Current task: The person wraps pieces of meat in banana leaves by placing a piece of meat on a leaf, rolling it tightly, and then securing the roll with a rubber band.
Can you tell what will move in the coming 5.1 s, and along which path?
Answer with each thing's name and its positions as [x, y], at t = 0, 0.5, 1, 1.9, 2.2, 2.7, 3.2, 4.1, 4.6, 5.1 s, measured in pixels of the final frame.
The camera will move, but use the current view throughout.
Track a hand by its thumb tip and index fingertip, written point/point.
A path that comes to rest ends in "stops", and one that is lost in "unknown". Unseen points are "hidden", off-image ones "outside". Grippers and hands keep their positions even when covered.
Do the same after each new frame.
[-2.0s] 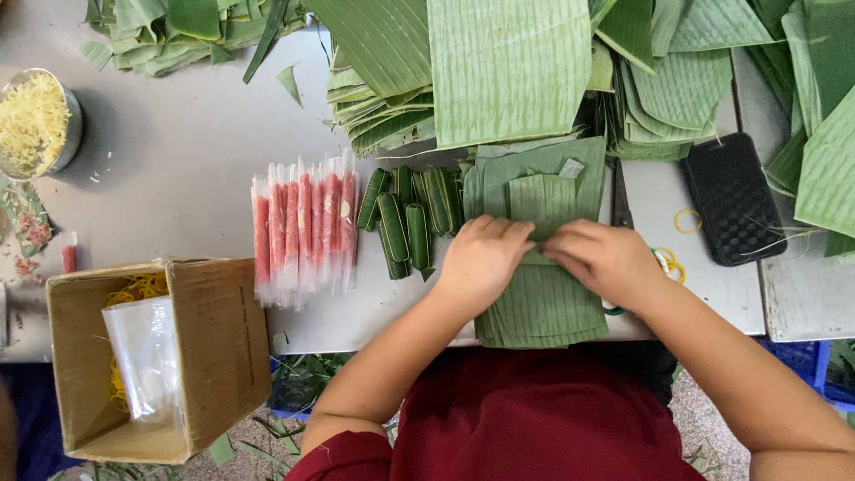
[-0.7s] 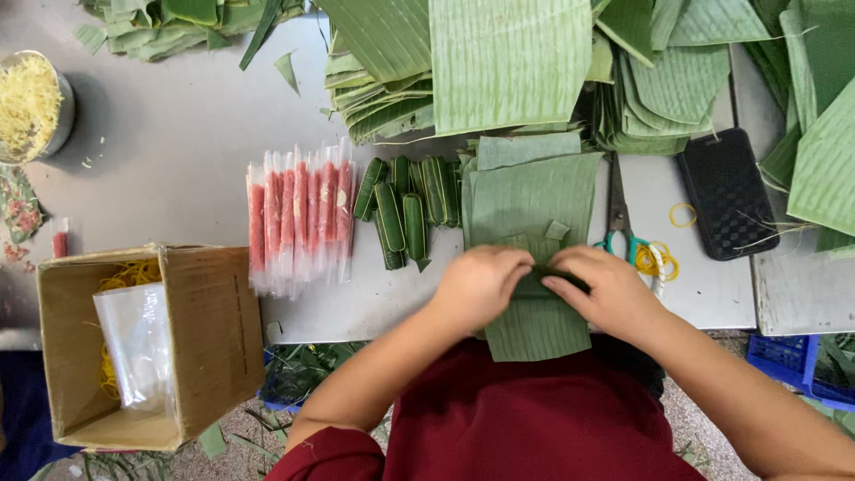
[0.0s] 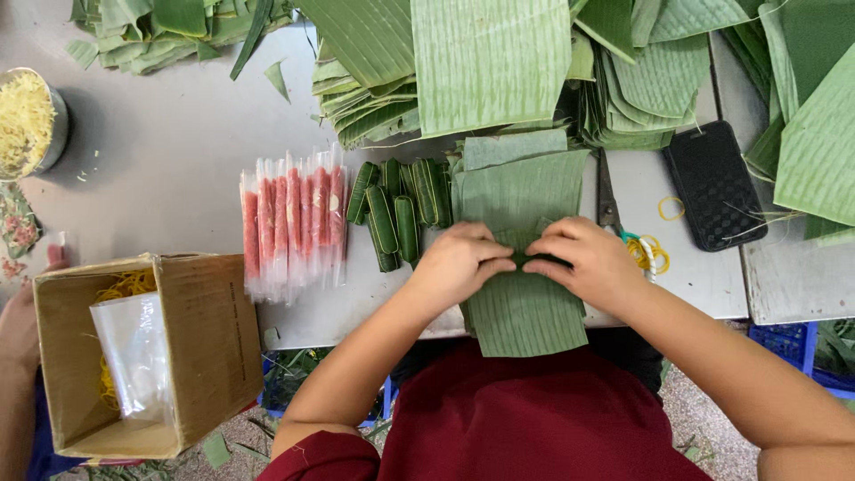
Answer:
banana leaf roll: [521, 257] [518, 239] [514, 222] [493, 260] [403, 231] [477, 286] [493, 282] [505, 300] [537, 312] [559, 304]
left hand: [509, 269]/[507, 254] [509, 245]/[500, 235] [503, 245]/[498, 221] [492, 275]/[475, 237] [401, 228]/[402, 216] [496, 298]/[487, 227] [497, 341]/[484, 231] [495, 307]/[525, 257] [523, 328]/[535, 272] [559, 342]/[547, 259]
right hand: [531, 273]/[531, 250] [526, 251]/[527, 228] [537, 251]/[521, 226] [553, 247]/[544, 242] [784, 171]/[756, 190] [494, 349]/[471, 285] [506, 343]/[492, 272] [494, 326]/[484, 288] [549, 286]/[533, 281] [590, 263]/[566, 255]

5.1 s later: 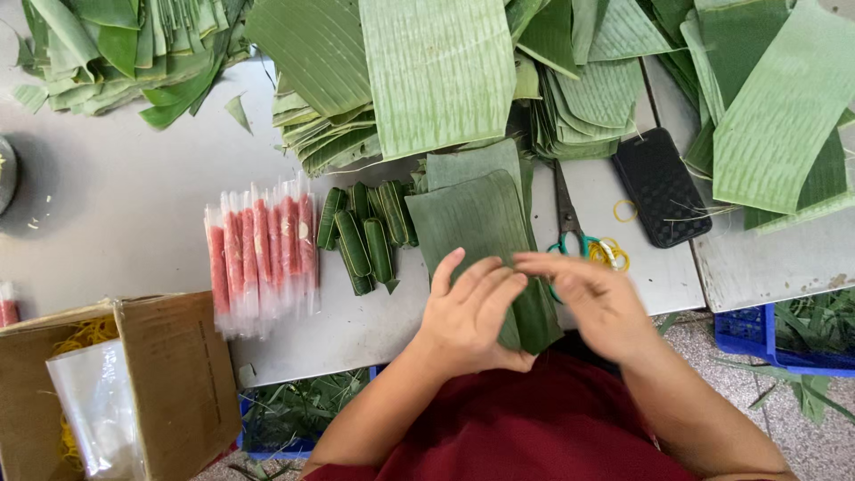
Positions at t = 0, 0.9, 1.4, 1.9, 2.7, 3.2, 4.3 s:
banana leaf roll: [532, 314] [446, 316] [430, 317] [439, 283] [439, 317] [464, 326] hidden
large pale banana leaf: [437, 75] [437, 75] [437, 75] [437, 75] [437, 75] [437, 75] [428, 210]
yellow rubber band: hidden [463, 282] [460, 297] [441, 299] [471, 282] [457, 330] hidden
left hand: [535, 351]/[515, 271] [437, 374]/[433, 263] [424, 379]/[422, 268] [462, 335]/[408, 247] [476, 339]/[382, 296] [476, 376]/[446, 269] [416, 263]/[425, 245]
right hand: [557, 271]/[535, 264] [472, 286]/[473, 280] [467, 283]/[467, 280] [479, 341]/[477, 340] [476, 286]/[469, 225] [480, 333]/[453, 293] [476, 292]/[461, 268]

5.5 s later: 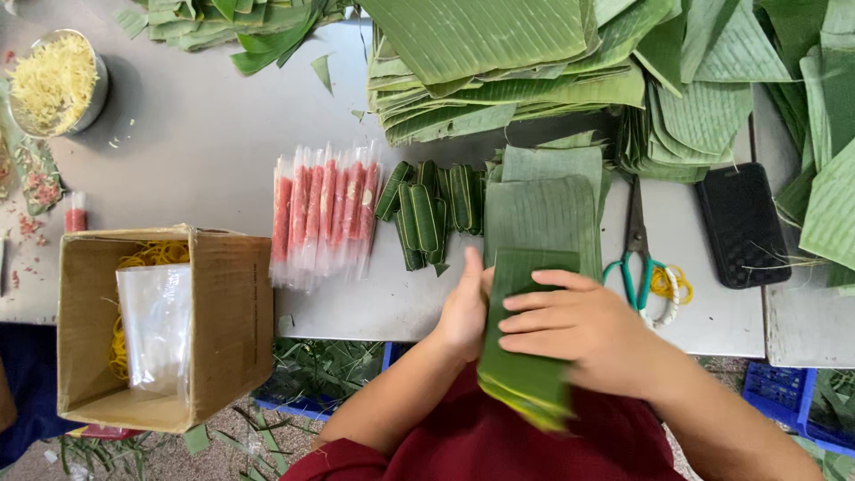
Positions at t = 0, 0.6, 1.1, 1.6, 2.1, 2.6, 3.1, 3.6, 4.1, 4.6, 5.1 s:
large pale banana leaf: [532, 327] [556, 359] [534, 265] [536, 264] [539, 261] [539, 261] [540, 255] [536, 244] [534, 231] [535, 297] [537, 286]
pink meat stick in plastic: [370, 207] [370, 207] [370, 207] [365, 193] [521, 281] [535, 282] hidden hidden hidden hidden hidden
left hand: [482, 260]/[528, 271] [557, 370]/[547, 355] [497, 353]/[507, 333] [365, 199]/[349, 201] [488, 269]/[506, 267] [508, 277]/[496, 286] [532, 282]/[533, 259] [529, 271]/[523, 255] [532, 275]/[533, 263] [532, 362]/[535, 344] [530, 279]/[526, 270]
right hand: [543, 362]/[515, 338] [578, 338]/[568, 322] [533, 309]/[512, 286] [523, 325]/[510, 290] [561, 293]/[553, 299] [549, 290]/[558, 284] [551, 291]/[548, 271] [552, 282]/[547, 263] [556, 257]/[544, 233] [557, 327]/[548, 297] [554, 313]/[551, 282]

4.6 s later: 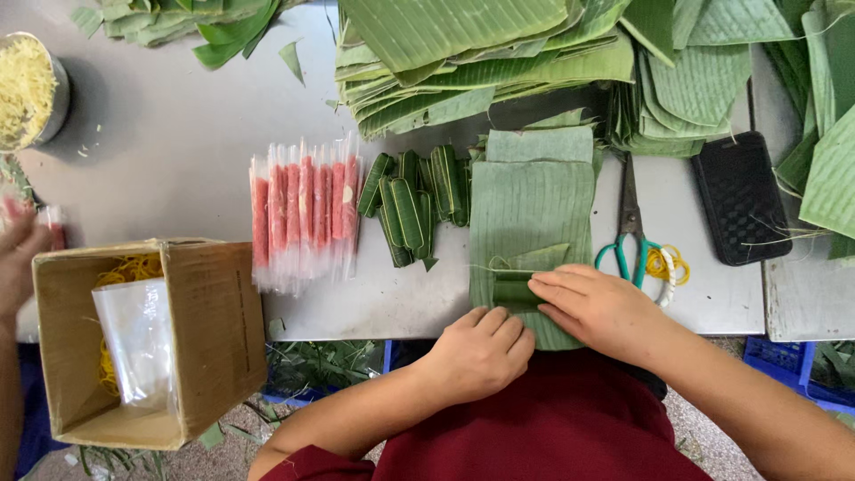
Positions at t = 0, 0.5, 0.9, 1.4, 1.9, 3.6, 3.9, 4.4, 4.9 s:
large pale banana leaf: [521, 287] [524, 276] [531, 266] [523, 239] [523, 236] [477, 262] [492, 301] [509, 302] [527, 290]
grey-green banana leaf sheet: [532, 234] [532, 234] [534, 218] [526, 207] [526, 219] hidden hidden hidden hidden
left hand: [522, 354]/[523, 335] [516, 268]/[512, 258] [526, 278]/[522, 257] [511, 252]/[506, 233] [516, 253]/[514, 224] [475, 256]/[490, 227] [499, 309]/[514, 271] [512, 375]/[495, 230] [547, 377]/[479, 232]
right hand: [546, 316]/[536, 286] [542, 302]/[538, 271] [538, 280]/[539, 257] [531, 252]/[532, 228] [539, 249]/[528, 225] [513, 445]/[501, 388] [510, 364]/[491, 289] [527, 354]/[507, 281] [536, 350]/[523, 283]

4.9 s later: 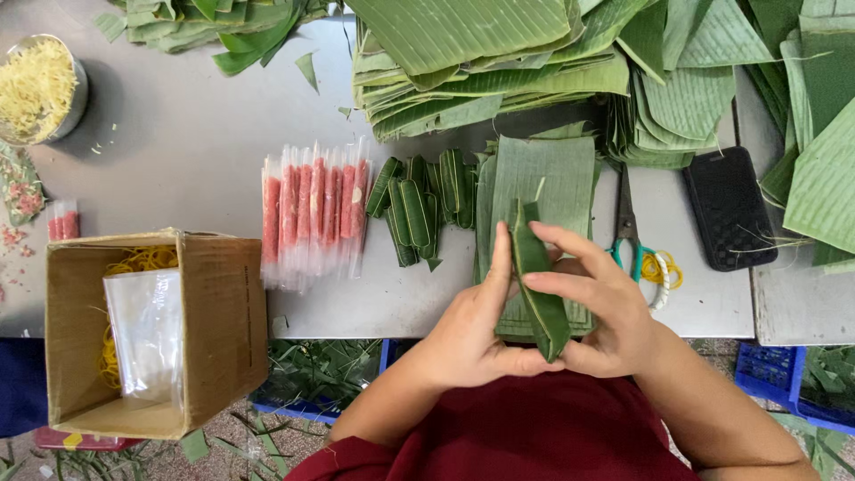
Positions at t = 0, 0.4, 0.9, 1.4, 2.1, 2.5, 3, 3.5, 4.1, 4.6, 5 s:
large pale banana leaf: [538, 283] [551, 314] [516, 289] [502, 344] [546, 323] [551, 338] [558, 356] [561, 294] [528, 316] [497, 272] [467, 255]
yellow rubber band: hidden hidden hidden hidden hidden hidden hidden [666, 252] [553, 272] [502, 289] [490, 299]
left hand: [556, 368]/[493, 228] [545, 391]/[509, 243] [528, 334]/[509, 240] [502, 319]/[555, 300] [524, 351]/[557, 305] [521, 335]/[554, 330] [558, 381]/[544, 307] [564, 338]/[556, 244] [519, 369]/[536, 257] [514, 316]/[477, 217] [459, 284]/[487, 221]
right hand: [545, 343]/[534, 277] [557, 379]/[564, 293] [524, 336]/[516, 286] [511, 334]/[504, 315] [563, 322]/[551, 298] [565, 338]/[543, 328] [558, 318]/[545, 307] [676, 250]/[674, 237] [568, 284]/[571, 277] [531, 349]/[531, 345] [519, 348]/[522, 333]

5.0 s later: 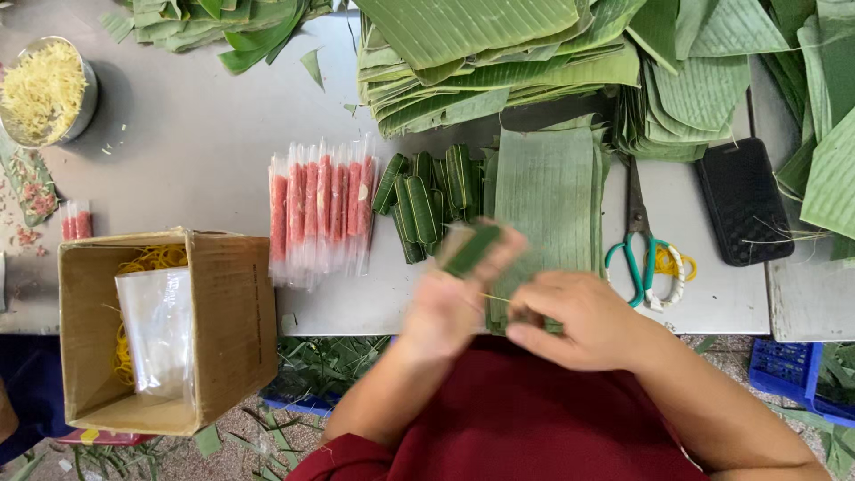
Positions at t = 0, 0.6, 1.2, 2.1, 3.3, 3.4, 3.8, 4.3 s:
large pale banana leaf: [472, 251] [509, 276] [478, 315] hidden hidden hidden hidden [444, 197]
glossy green banana leaf: [468, 32] [468, 32] [468, 32] [377, 149] [468, 189] [491, 201] [494, 210] [508, 305]
yellow rubber band: [494, 295] [524, 283] [491, 284] hidden hidden hidden hidden hidden
left hand: [464, 280]/[491, 217] [538, 320]/[484, 231] [470, 367]/[482, 262] [347, 187]/[353, 156] [495, 249]/[506, 233] [489, 251]/[491, 223] [494, 253]/[517, 244] [482, 248]/[513, 255]
right hand: [524, 345]/[527, 330] [532, 320]/[496, 300] [524, 257]/[514, 266] [439, 285]/[424, 242] [528, 250]/[525, 230] [534, 247]/[522, 248] [537, 266]/[529, 233] [534, 337]/[497, 303]

